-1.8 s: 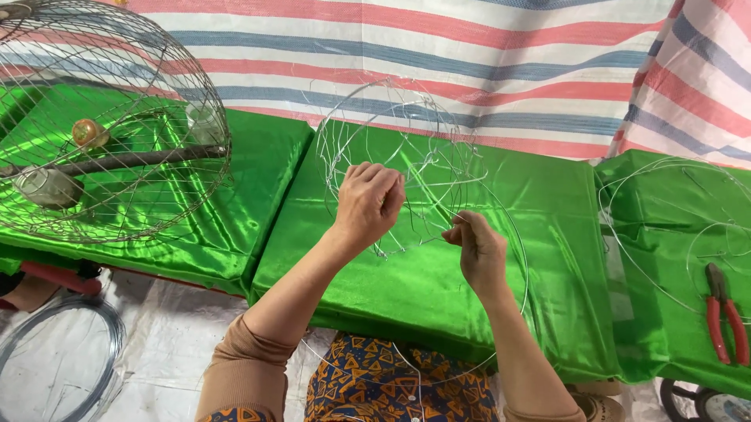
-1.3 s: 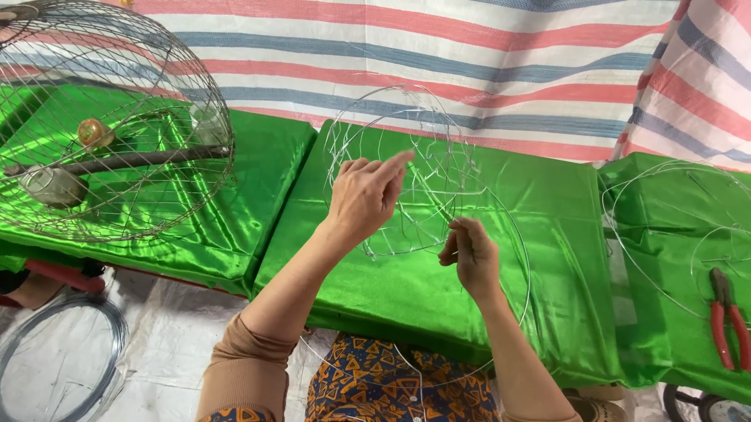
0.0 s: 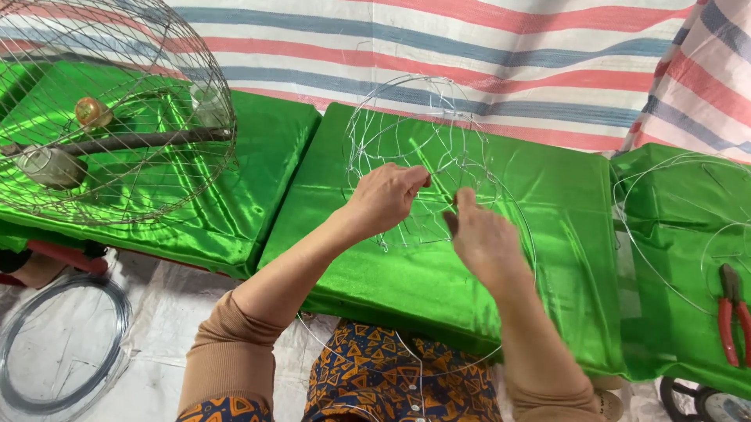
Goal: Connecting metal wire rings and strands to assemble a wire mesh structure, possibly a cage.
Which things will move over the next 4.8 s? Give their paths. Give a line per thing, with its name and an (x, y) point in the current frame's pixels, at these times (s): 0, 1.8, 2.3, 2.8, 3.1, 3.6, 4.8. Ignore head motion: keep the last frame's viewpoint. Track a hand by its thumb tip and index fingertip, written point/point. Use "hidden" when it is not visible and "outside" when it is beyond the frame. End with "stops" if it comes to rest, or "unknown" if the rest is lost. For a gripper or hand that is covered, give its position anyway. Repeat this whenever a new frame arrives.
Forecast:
partly built silver wire cage frame: (420, 162) (436, 159) (446, 162) (451, 159) (447, 160) (440, 157) (436, 167)
long thin silver wire strand: (458, 199) hidden hidden (592, 316) (591, 217) (608, 215) (545, 152)
left hand: (419, 175)/(417, 193) (433, 181)/(457, 174) (454, 175)/(466, 185) (471, 159)/(476, 173) (464, 159)/(470, 173) (465, 170)/(468, 180) (467, 191)/(467, 190)

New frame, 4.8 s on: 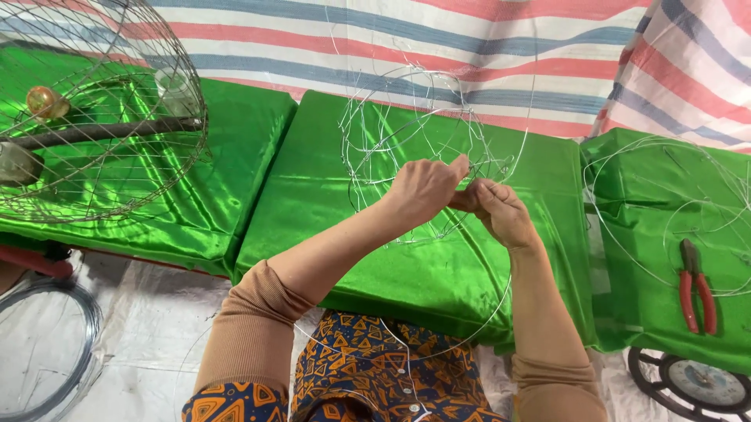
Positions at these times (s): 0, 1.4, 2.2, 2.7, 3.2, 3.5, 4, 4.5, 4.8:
partly built silver wire cage frame: (420, 152) (432, 148) (442, 151) (452, 158) (444, 152) (428, 149) (430, 144) (444, 163) (435, 149)
long thin silver wire strand: (524, 135) (562, 198) (466, 61) (443, 56) (399, 48) (381, 44) (436, 186) (455, 176) (506, 176)
left hand: (451, 176)/(450, 175) (444, 177)/(450, 163) (462, 218)/(460, 217) (467, 239)/(463, 234) (460, 209)/(434, 229) (445, 201)/(433, 216) (451, 210)/(441, 210) (456, 201)/(441, 193) (427, 173)/(415, 165)
right hand: (479, 182)/(469, 204) (537, 219)/(513, 226) (564, 78)/(550, 72) (483, 13)/(473, 46) (451, 105)/(451, 98) (465, 181)/(459, 178) (438, 183)/(449, 191) (463, 172)/(461, 169) (577, 143)/(573, 136)

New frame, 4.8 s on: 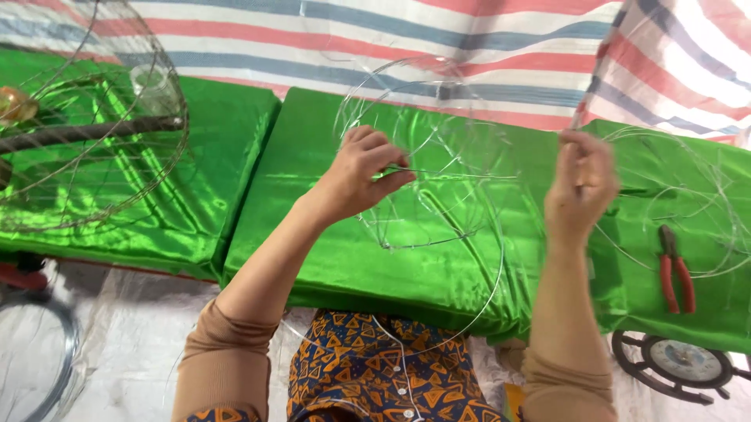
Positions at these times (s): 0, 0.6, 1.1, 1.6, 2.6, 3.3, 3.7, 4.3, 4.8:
partly built silver wire cage frame: (422, 152) (420, 146) (423, 136) (431, 151) (414, 173) (423, 170) (419, 165) (425, 162) (438, 134)
long thin silver wire strand: (493, 177) (450, 186) hidden hidden (259, 229) (321, 321) (356, 286) (380, 244) hidden
left hand: (415, 176)/(403, 168) (407, 174)/(399, 178) (401, 199)/(396, 190) (378, 212)/(374, 206) (348, 240)/(342, 224) (365, 258)/(355, 246) (367, 252)/(364, 252) (375, 248)/(363, 231) (383, 217)/(366, 195)
right hand: (562, 144)/(557, 137) (514, 174)/(495, 175) (499, 198)/(489, 190) (470, 216)/(480, 199) (446, 227)/(465, 205) (378, 253)/(370, 229) (379, 252)/(370, 235) (383, 253)/(374, 238) (390, 211)/(400, 208)

